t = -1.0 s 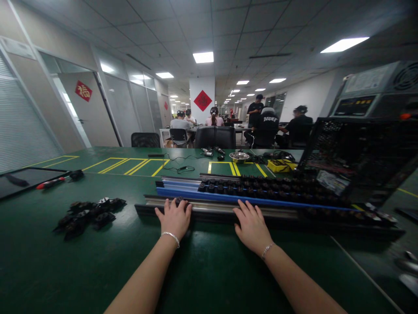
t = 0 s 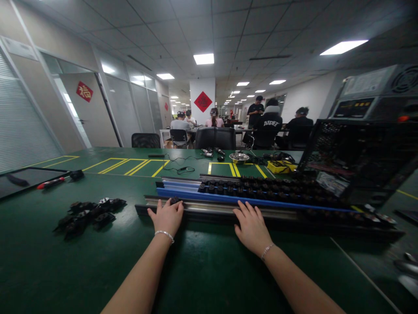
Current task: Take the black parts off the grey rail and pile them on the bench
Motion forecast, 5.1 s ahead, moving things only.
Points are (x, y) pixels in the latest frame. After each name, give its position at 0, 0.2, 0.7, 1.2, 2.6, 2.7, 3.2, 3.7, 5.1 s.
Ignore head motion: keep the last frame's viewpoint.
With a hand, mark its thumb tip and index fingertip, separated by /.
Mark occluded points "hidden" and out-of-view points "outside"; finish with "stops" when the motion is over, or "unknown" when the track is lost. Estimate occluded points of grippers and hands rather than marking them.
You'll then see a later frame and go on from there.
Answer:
small black plastic part: (174, 201) (173, 201) (170, 200) (166, 200) (157, 200) (157, 200) (150, 200) (148, 199) (140, 198)
left hand: (180, 205)/(182, 202) (179, 204)/(181, 202) (176, 203)/(179, 202) (172, 203)/(174, 201) (164, 202)/(166, 199) (164, 202)/(165, 199) (157, 202)/(158, 199) (155, 202)/(157, 199) (149, 201)/(149, 197)

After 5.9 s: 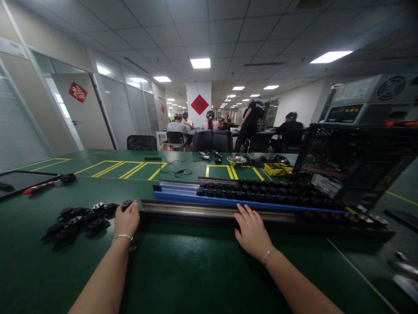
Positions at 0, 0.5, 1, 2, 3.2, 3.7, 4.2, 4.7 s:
small black plastic part: (127, 205) (105, 219) (103, 222) (97, 228) stops
small black plastic part: hidden hidden hidden hidden (291, 213) (285, 213) (282, 213) (278, 213)
left hand: (136, 203)/(135, 202) (115, 209)/(113, 215) (124, 208)/(116, 209) (189, 224)/(192, 210) (186, 224)/(192, 211) stops
right hand: (238, 228)/(233, 217) (238, 228)/(233, 216) (235, 226)/(233, 216) (302, 215)/(307, 216) (286, 215)/(292, 218) (280, 214)/(287, 216) (277, 214)/(283, 217) (274, 215)/(281, 217)

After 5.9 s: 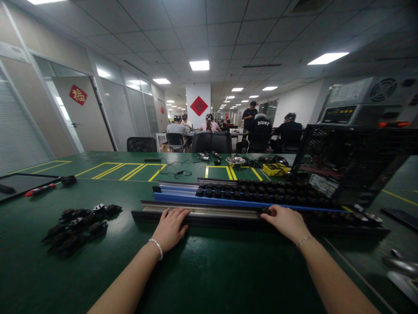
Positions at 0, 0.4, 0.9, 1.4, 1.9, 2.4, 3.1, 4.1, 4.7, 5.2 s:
small black plastic part: (266, 211) (264, 212) (261, 212) (257, 212) (255, 211) (254, 212) (251, 212) (238, 212) stops
right hand: (263, 214)/(269, 216) (261, 214)/(267, 216) (257, 214)/(263, 216) (252, 213)/(258, 216) (252, 213)/(256, 212) (252, 213)/(256, 211) (250, 214)/(252, 210) (245, 217)/(242, 212) (242, 218)/(240, 211) (241, 221)/(239, 211)

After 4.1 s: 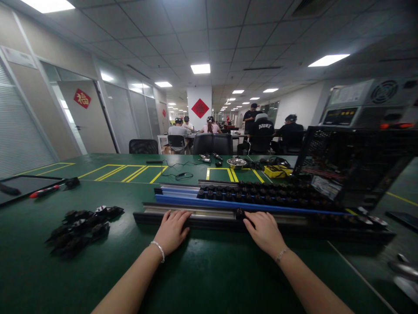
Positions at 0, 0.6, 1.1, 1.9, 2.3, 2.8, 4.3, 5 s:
small black plastic part: (240, 215) (238, 215) (236, 215) (232, 215) (229, 214) (226, 214) (222, 213) (217, 213)
left hand: (186, 228)/(192, 214) (186, 228)/(192, 214) (185, 228)/(192, 213) (186, 229)/(192, 214) (187, 229)/(192, 214) (188, 230)/(191, 217) (213, 230)/(218, 211) (219, 235)/(223, 211)
right hand: (246, 219)/(243, 215) (244, 221)/(242, 214) (242, 223)/(240, 214) (238, 224)/(236, 213) (235, 225)/(233, 213) (233, 227)/(230, 212) (232, 230)/(226, 212) (229, 230)/(224, 212)

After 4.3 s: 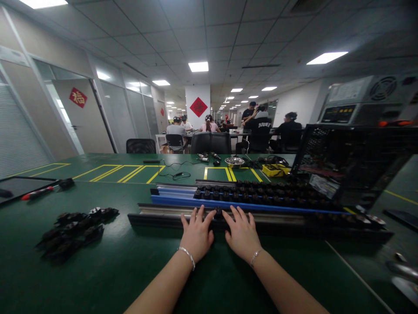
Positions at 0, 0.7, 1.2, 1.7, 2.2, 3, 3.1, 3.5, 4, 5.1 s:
small black plastic part: (218, 214) (213, 214) (210, 213) (206, 212) (203, 212) (198, 211) (198, 211) (195, 211) (191, 210) (184, 210)
left hand: (209, 231)/(214, 212) (215, 236)/(220, 212) (212, 233)/(217, 213) (208, 232)/(212, 213) (206, 230)/(209, 213) (206, 231)/(206, 211) (206, 230)/(205, 210) (208, 224)/(202, 210) (204, 219)/(199, 209) (196, 216)/(192, 210)

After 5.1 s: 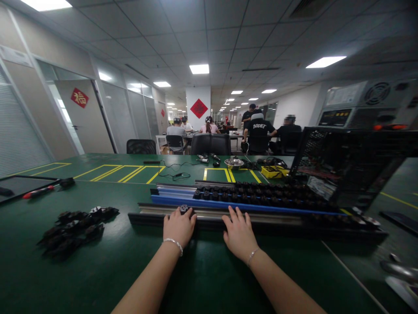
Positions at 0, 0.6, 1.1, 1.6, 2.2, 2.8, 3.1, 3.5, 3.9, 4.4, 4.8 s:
small black plastic part: (184, 209) (180, 209) (177, 209) (175, 209) (170, 208) (166, 207) (163, 207) (160, 207) (157, 207) (154, 206) (151, 207)
left hand: (196, 216)/(191, 210) (191, 215)/(188, 209) (188, 214)/(185, 209) (185, 214)/(183, 210) (179, 212)/(177, 208) (175, 211)/(174, 208) (171, 210)/(171, 207) (167, 210)/(167, 207) (164, 210)/(165, 207) (162, 209)/(162, 206) (157, 208)/(158, 206)

